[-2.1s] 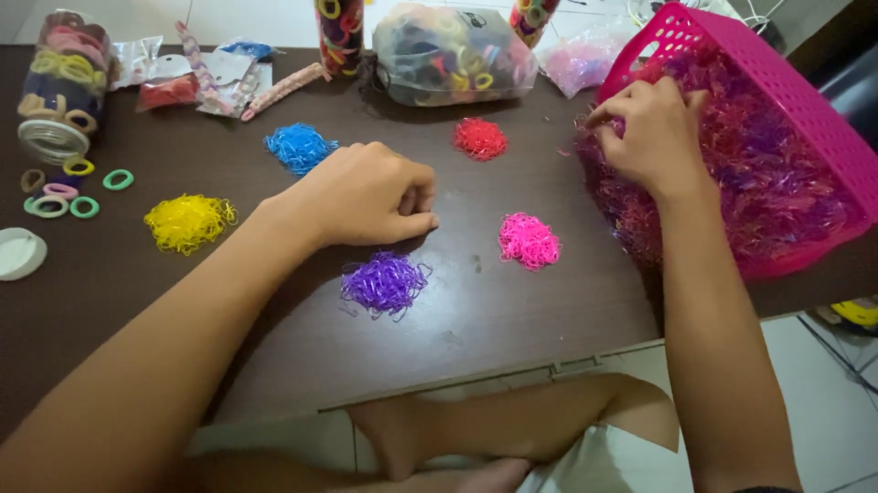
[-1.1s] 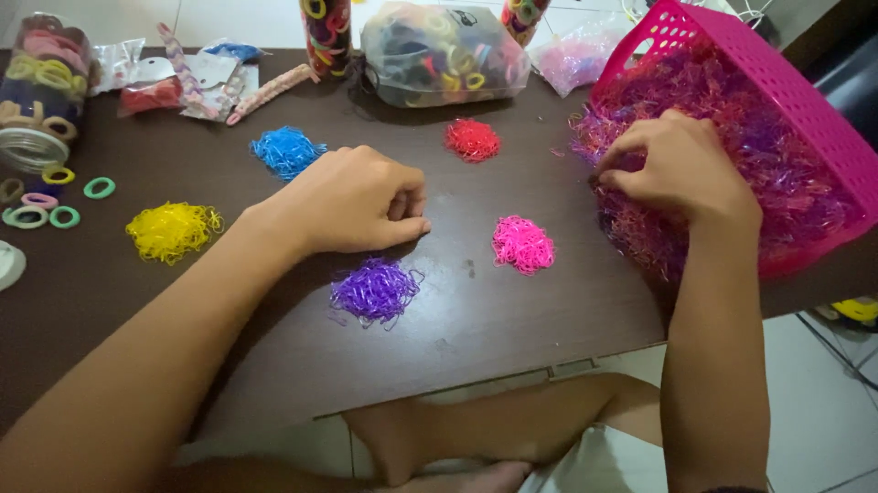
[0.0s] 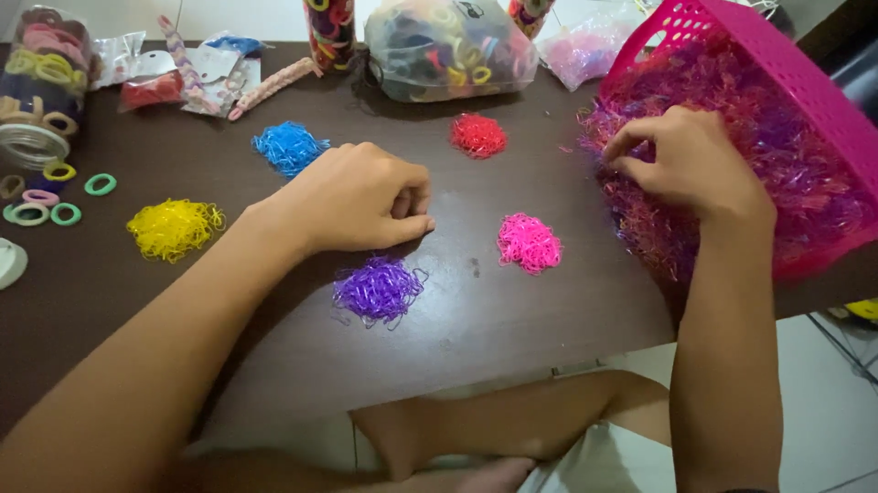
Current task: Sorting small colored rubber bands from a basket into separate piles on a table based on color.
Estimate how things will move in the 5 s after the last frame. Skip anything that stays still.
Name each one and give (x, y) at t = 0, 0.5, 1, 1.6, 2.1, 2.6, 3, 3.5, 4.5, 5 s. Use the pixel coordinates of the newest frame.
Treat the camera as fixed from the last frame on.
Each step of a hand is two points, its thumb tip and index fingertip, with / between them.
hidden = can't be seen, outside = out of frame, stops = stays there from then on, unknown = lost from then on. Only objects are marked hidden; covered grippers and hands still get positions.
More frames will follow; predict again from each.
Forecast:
small blue rubber band: hidden (610, 149) (516, 161) (330, 146) hidden hidden hidden hidden hidden hidden
left hand: (426, 226)/(406, 221) (425, 225)/(405, 221) (459, 211)/(454, 175) (337, 137)/(323, 113) (352, 152)/(317, 108) (388, 167)/(368, 125) (422, 201)/(399, 191) stops
right hand: (615, 166)/(604, 161) (615, 157)/(611, 140) (523, 157)/(534, 148) (538, 126)/(541, 125) (627, 117)/(614, 107) (610, 136)/(601, 124) (593, 139)/(602, 136) (592, 133)/(590, 122) (583, 141)/(591, 136) (586, 153)/(592, 136)

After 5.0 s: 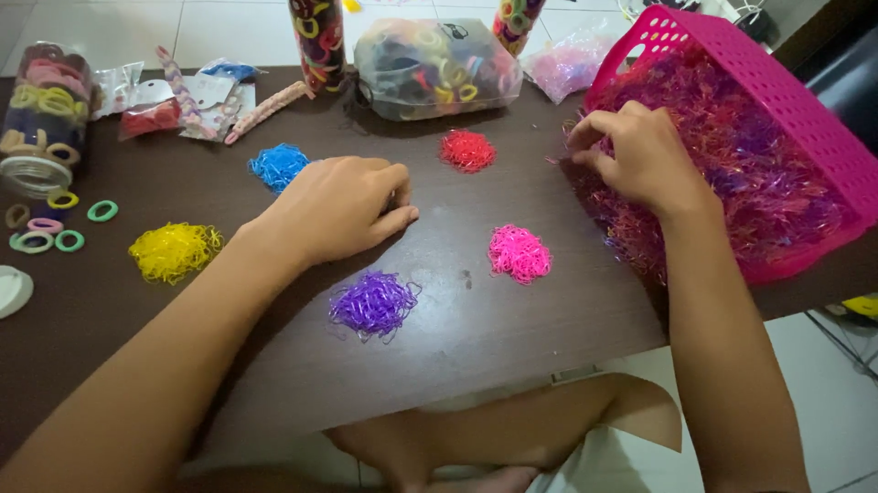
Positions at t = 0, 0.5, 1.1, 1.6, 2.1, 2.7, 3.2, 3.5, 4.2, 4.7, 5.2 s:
small red rubber band: (551, 160) (551, 160) (543, 163) (538, 169) (517, 175) (517, 180) (516, 186) (516, 185) hidden hidden hidden
left hand: (410, 211)/(393, 209) (410, 211)/(395, 209) (409, 211)/(394, 210) (411, 213)/(394, 207) (409, 213)/(392, 209) (410, 212)/(397, 208) (411, 206)/(393, 203) (411, 205)/(396, 203) (410, 202)/(392, 202) (420, 198)/(396, 203) (436, 211)/(398, 204)
right hand: (573, 163)/(578, 146) (562, 162)/(574, 149) (545, 162)/(554, 154) (544, 174)/(550, 159) (524, 178)/(526, 162) (521, 182)/(528, 174) (522, 192)/(532, 187) (524, 192)/(527, 188) (480, 140)/(482, 120) (562, 114)/(551, 105) (589, 153)/(585, 148)

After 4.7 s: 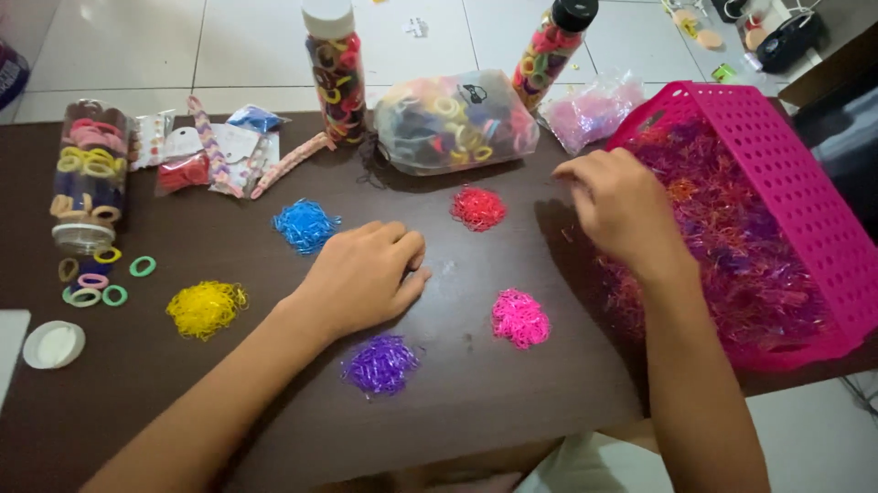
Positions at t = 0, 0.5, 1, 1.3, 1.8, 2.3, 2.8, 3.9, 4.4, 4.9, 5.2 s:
left hand: (428, 269)/(405, 270) (442, 281)/(407, 271) (443, 303)/(406, 273) (434, 336)/(403, 279) (439, 335)/(407, 280) (437, 325)/(405, 281) (437, 319)/(408, 279) (439, 318)/(406, 278) (442, 322)/(403, 283) (440, 321)/(409, 277) (447, 325)/(414, 281)
right hand: (572, 185)/(561, 176) (596, 219)/(594, 211) (588, 196)/(593, 179) (590, 196)/(594, 186) (582, 186)/(593, 182) (573, 192)/(584, 185) (528, 264)/(521, 265) (869, 295)/(745, 289) (459, 462)/(452, 450) unknown

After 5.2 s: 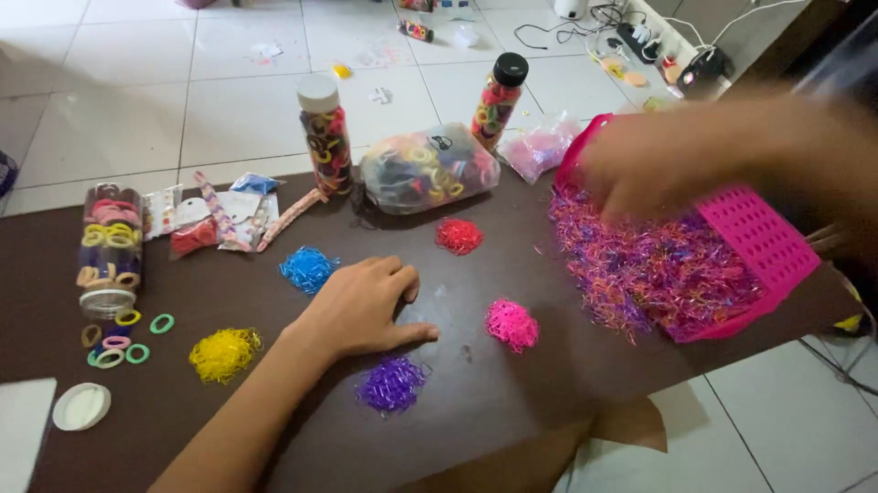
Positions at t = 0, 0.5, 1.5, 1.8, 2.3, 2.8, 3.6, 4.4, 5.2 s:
small yellow rubber band: hidden hidden hidden hidden hidden hidden hidden (434, 275) (244, 316)
left hand: (438, 335)/(404, 300) (432, 333)/(399, 300) (428, 328)/(397, 297) (429, 329)/(400, 299) (426, 313)/(396, 299) (402, 303)/(396, 301) (412, 347)/(408, 308) (428, 292)/(419, 273) (247, 318)/(222, 306)
right hand: (625, 211)/(626, 202) (561, 230)/(545, 209) (555, 217)/(550, 209) (557, 207)/(554, 200) (510, 218)/(519, 208) (435, 288)/(432, 287) (555, 197)/(553, 192) (445, 275)/(439, 261) (478, 225)/(485, 213)

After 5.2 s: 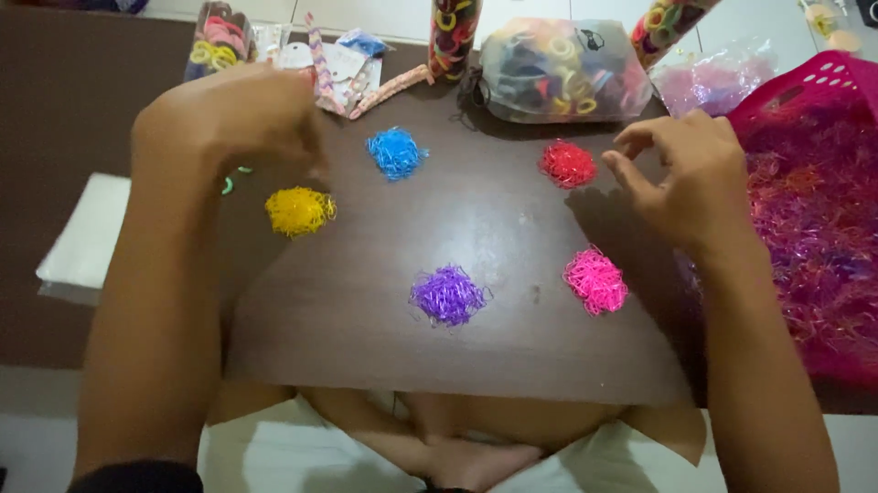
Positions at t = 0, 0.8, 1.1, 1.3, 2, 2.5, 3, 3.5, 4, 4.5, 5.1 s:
small blue rubber band: hidden hidden hidden hidden hidden hidden hidden hidden hidden (621, 155) (536, 200)
left hand: (329, 186)/(308, 167) (347, 185)/(303, 177) (461, 223)/(428, 213) (508, 240)/(472, 229) (509, 239)/(469, 230) (509, 239)/(469, 230) (511, 240)/(469, 230) (510, 240)/(469, 229) (509, 238)/(470, 229) (512, 233)/(494, 217) (526, 206)/(532, 196)
right hand: (603, 159)/(618, 146) (735, 134)/(711, 120) (709, 167)/(704, 148) (736, 152)/(719, 142) (712, 149)/(715, 149) (725, 143)/(720, 146) (684, 156)/(672, 153) (734, 146)/(722, 141) (711, 146)/(713, 144) (626, 165)/(626, 157) (541, 203)/(536, 196)

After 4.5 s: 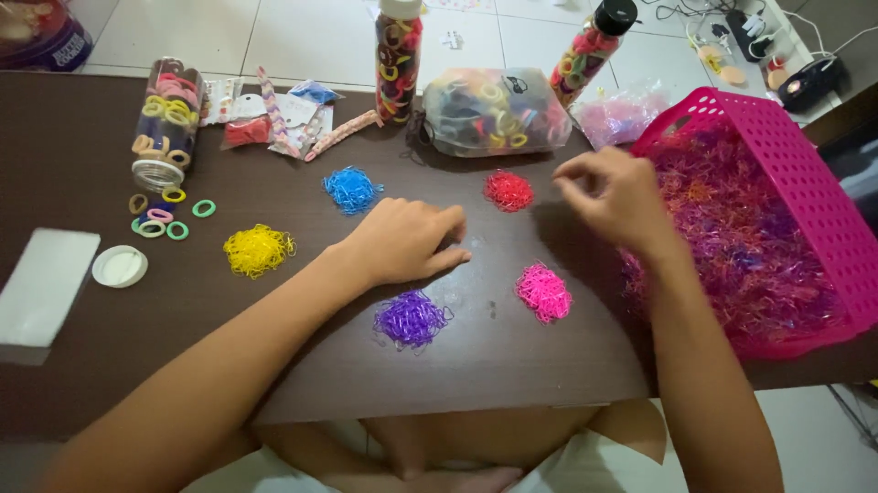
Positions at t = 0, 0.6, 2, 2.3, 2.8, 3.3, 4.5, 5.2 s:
small blue rubber band: (554, 179) (484, 222) (366, 159) hidden hidden hidden hidden hidden
left hand: (466, 253)/(450, 240) (476, 227)/(480, 218) (348, 161)/(359, 156) (326, 174)/(343, 166) (367, 236)/(381, 175) (394, 233)/(393, 173) stops
right hand: (559, 187)/(558, 181) (488, 224)/(483, 218) (532, 189)/(535, 188) (535, 187)/(538, 186) (638, 143)/(635, 134) (590, 194)/(599, 181) (489, 212)/(486, 170) (536, 170)/(532, 151)

